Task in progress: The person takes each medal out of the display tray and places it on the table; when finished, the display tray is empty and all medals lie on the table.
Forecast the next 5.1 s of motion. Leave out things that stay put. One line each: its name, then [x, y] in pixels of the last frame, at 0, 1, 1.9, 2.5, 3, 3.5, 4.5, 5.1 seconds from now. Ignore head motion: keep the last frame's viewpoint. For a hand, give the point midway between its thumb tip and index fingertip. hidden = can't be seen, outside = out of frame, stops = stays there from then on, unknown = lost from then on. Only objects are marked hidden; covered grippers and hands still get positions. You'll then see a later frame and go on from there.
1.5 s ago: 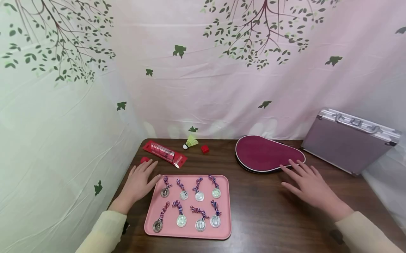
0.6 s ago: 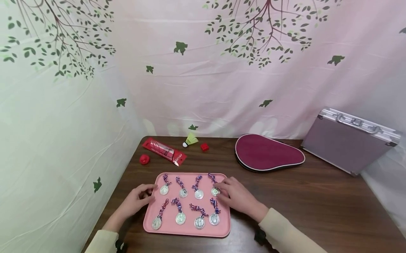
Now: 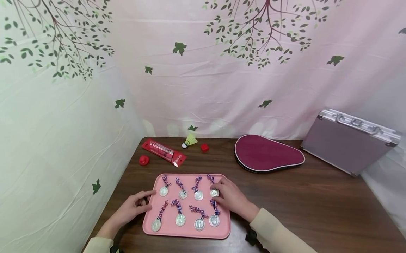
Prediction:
silver medal with striped ribbon: [214, 191] [225, 188] [244, 187] stops
silver medal with striped ribbon: [214, 219] [214, 219] [214, 219] [214, 219] [212, 221] [211, 221] [214, 221] [229, 206]
right hand: [214, 196] [226, 192] [244, 191] [230, 202] [213, 225] [213, 226] [217, 228] [231, 211]

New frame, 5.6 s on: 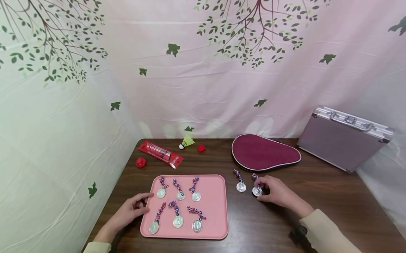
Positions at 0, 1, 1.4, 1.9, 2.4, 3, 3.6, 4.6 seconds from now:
silver medal with striped ribbon: [196, 195] [196, 195] [196, 195] [196, 196] [195, 198] [196, 197] [210, 195] [274, 189]
right hand: [260, 195] [251, 191] [218, 193] [195, 201] [195, 203] [195, 202] [211, 200] [275, 192]

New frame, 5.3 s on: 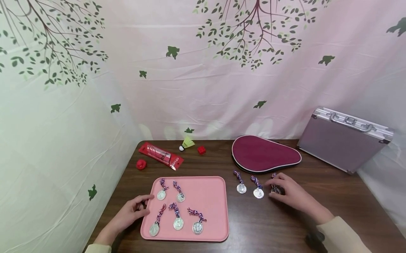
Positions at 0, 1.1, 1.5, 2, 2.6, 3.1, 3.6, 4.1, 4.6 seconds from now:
silver medal with striped ribbon: [197, 226] [197, 226] [195, 228] [199, 224] [199, 225] [199, 224] [212, 217] [252, 196] [292, 188]
right hand: [272, 192] [201, 225] [194, 233] [198, 232] [199, 231] [200, 231] [213, 221] [256, 199] [297, 190]

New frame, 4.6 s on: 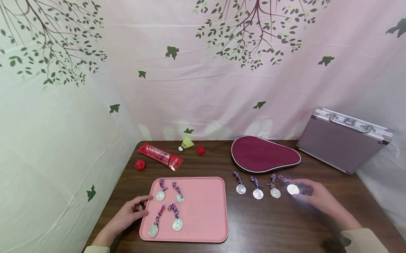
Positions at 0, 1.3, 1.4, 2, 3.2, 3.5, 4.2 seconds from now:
silver medal with striped ribbon: [180, 197] [180, 197] [180, 197] [180, 197] [179, 197] [180, 198] [201, 205]
right hand: [297, 190] [249, 189] [242, 189] [190, 202] [179, 201] [180, 202] [202, 207]

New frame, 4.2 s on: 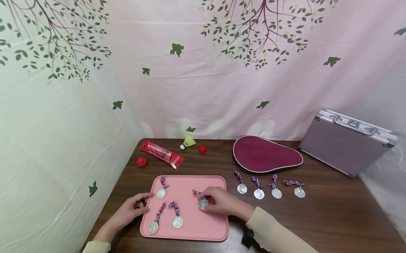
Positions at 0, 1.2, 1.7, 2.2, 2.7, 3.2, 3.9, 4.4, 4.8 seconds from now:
silver medal with striped ribbon: [203, 203] [247, 217] [243, 214] stops
silver medal with striped ribbon: [178, 221] [178, 221] [178, 221] [178, 221] [178, 221] [178, 221] [180, 222] [200, 218] [229, 212]
right hand: [203, 206] [248, 221] [234, 215] [200, 219] [179, 220] [178, 226] [182, 227] [201, 223] [231, 216]

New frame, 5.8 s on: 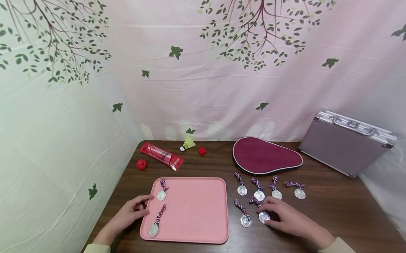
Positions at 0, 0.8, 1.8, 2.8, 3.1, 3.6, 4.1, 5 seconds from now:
silver medal with striped ribbon: [162, 195] [162, 195] [159, 195] [162, 195] [167, 196] [188, 199] [224, 201] [284, 212]
right hand: [265, 220] [219, 200] [160, 196] [162, 196] [166, 196] [188, 200] [226, 202] [288, 213]

